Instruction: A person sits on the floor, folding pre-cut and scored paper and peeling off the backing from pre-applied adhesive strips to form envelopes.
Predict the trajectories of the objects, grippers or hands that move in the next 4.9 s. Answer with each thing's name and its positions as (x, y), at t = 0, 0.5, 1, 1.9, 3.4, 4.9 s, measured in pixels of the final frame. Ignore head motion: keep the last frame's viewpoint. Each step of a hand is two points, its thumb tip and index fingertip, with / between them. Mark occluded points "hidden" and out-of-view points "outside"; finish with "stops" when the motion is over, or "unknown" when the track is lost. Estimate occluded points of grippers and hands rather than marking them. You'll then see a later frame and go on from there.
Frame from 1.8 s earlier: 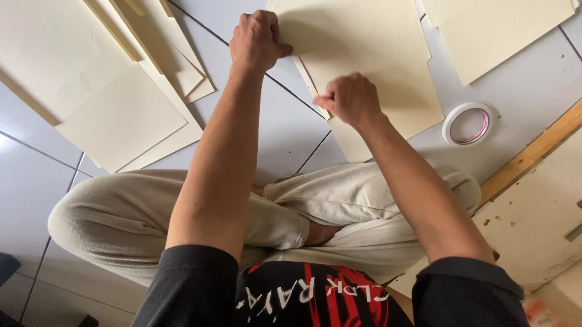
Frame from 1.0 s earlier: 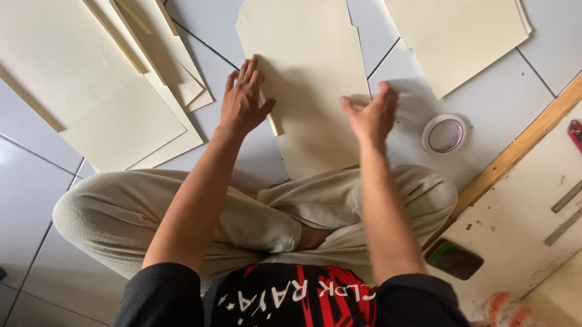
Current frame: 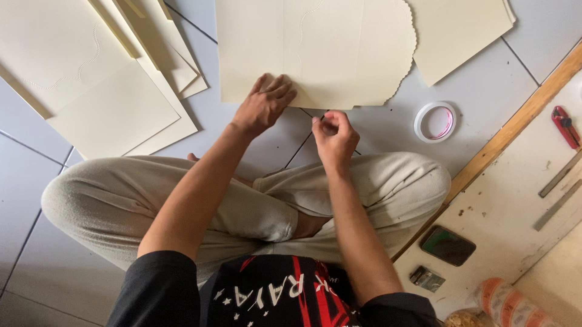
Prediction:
cream scalloped envelope sheet: (314, 50) (306, 44) (313, 38) (339, 53) (326, 28) (330, 51)
left hand: (286, 107)/(295, 96) (282, 101)/(283, 93) (279, 70)/(281, 61) (298, 87)/(288, 61) (311, 109)/(297, 113) (281, 63)/(278, 55)
right hand: (313, 119)/(321, 115) (299, 96)/(305, 98) (303, 86)/(311, 85) (310, 117)/(329, 100) (273, 48)/(291, 55) (354, 101)/(372, 91)

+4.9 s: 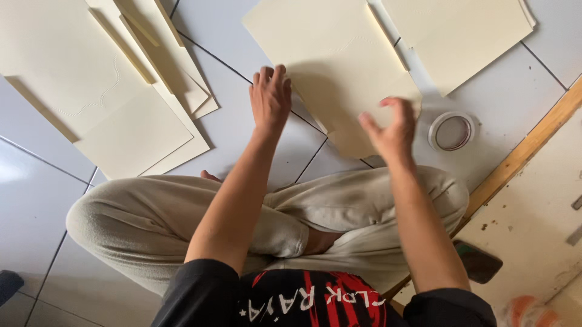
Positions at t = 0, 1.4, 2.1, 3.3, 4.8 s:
cream scalloped envelope sheet: (335, 68) (185, 84) (94, 83) (89, 83) (89, 83)
cream scalloped envelope sheet: (455, 29) (455, 29) (455, 29) (339, 52) (343, 69)
left hand: (288, 80)/(285, 73) (196, 115)/(193, 117) (118, 67)/(138, 56) (276, 100)/(259, 73) (303, 110)/(295, 101)
right hand: (362, 115)/(380, 104) (392, 103)/(385, 111) (396, 78)/(412, 75) (344, 106)/(337, 106) (312, 110)/(324, 113)

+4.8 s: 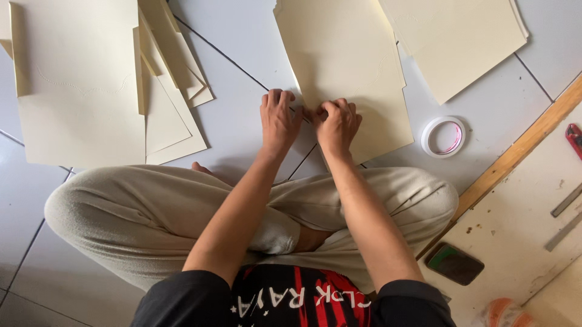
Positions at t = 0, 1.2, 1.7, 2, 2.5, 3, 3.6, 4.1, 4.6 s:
cream scalloped envelope sheet: (344, 73) (344, 61) (345, 66) (344, 72) (345, 74) (327, 64) (247, 59) (322, 70) (310, 76)
left hand: (300, 111)/(292, 101) (306, 120)/(287, 104) (275, 57)/(266, 53) (286, 57)/(267, 50) (286, 57)/(266, 50) (302, 92)/(279, 89) (233, 53)/(251, 34) (315, 103)/(314, 62) (306, 123)/(302, 124)
right hand: (309, 111)/(320, 116) (288, 59)/(298, 69) (286, 57)/(296, 64) (288, 76)/(298, 70) (316, 133)/(332, 113) (366, 103)/(389, 97) (349, 126)/(337, 115) (355, 121)/(355, 127) (312, 150)/(319, 155)

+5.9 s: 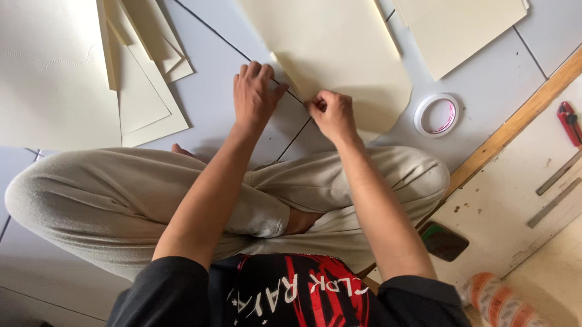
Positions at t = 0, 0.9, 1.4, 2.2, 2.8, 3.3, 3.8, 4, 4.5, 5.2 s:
cream scalloped envelope sheet: (332, 50) (329, 43) (330, 43) (335, 54) (339, 55) (324, 46) (313, 54) (296, 51) (276, 39) (278, 6)
left hand: (284, 88)/(271, 80) (293, 114)/(277, 100) (295, 114)/(276, 95) (270, 49)/(255, 46) (271, 49)/(256, 46) (279, 50)/(250, 45) (270, 75)/(250, 68) (254, 87)/(245, 81) (247, 98)/(243, 100) (238, 46)/(244, 58)
right hand: (306, 103)/(312, 106) (288, 95)/(299, 101) (269, 40)/(283, 50) (277, 69)/(290, 62) (309, 122)/(323, 115) (307, 124)/(314, 119) (307, 127)/(312, 127) (300, 132)/(307, 131) (327, 117)/(343, 107) (351, 103)/(361, 103)

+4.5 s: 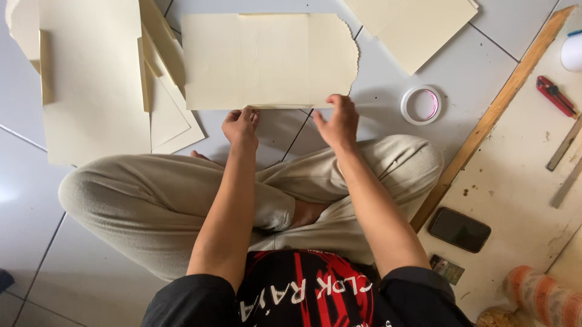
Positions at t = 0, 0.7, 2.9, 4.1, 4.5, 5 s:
cream scalloped envelope sheet: (269, 61) (266, 35) (94, 82) stops
cream scalloped envelope sheet: (414, 23) (414, 23) (414, 23) (288, 53) (287, 57) (297, 52)
left hand: (249, 109)/(246, 111) (236, 61)/(242, 70) (69, 198)/(71, 184) (264, 114)/(264, 92) (280, 111)/(280, 106) (272, 85)/(275, 86)
right hand: (317, 114)/(329, 102) (335, 97)/(346, 100) (368, 44)/(394, 7) (310, 106)/(309, 104) (302, 109)/(303, 108) (292, 93)/(295, 94)

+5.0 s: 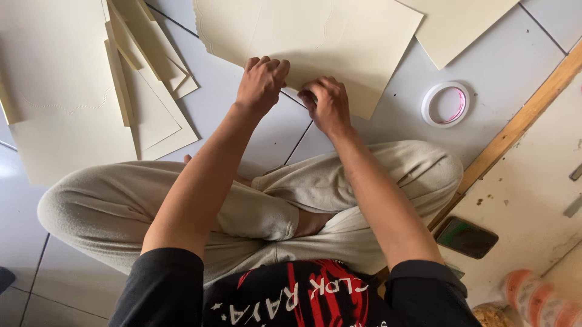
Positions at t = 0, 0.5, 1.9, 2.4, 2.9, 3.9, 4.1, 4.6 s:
cream scalloped envelope sheet: (307, 44) (317, 42) (326, 41) (327, 48) (331, 57) (282, 57) (284, 67) (310, 67)
left hand: (275, 79)/(279, 81) (279, 79)/(264, 49) (294, 105)/(276, 99) (262, 39)/(247, 44) (271, 39)/(246, 37) (257, 84)/(229, 43) (250, 91)/(243, 39) (280, 90)/(280, 42)
right hand: (300, 94)/(303, 93) (298, 96)/(305, 95) (262, 31)/(284, 47) (266, 37)/(289, 51) (289, 98)/(306, 99) (335, 102)/(363, 87) (327, 85)/(355, 83) (342, 90)/(342, 91)

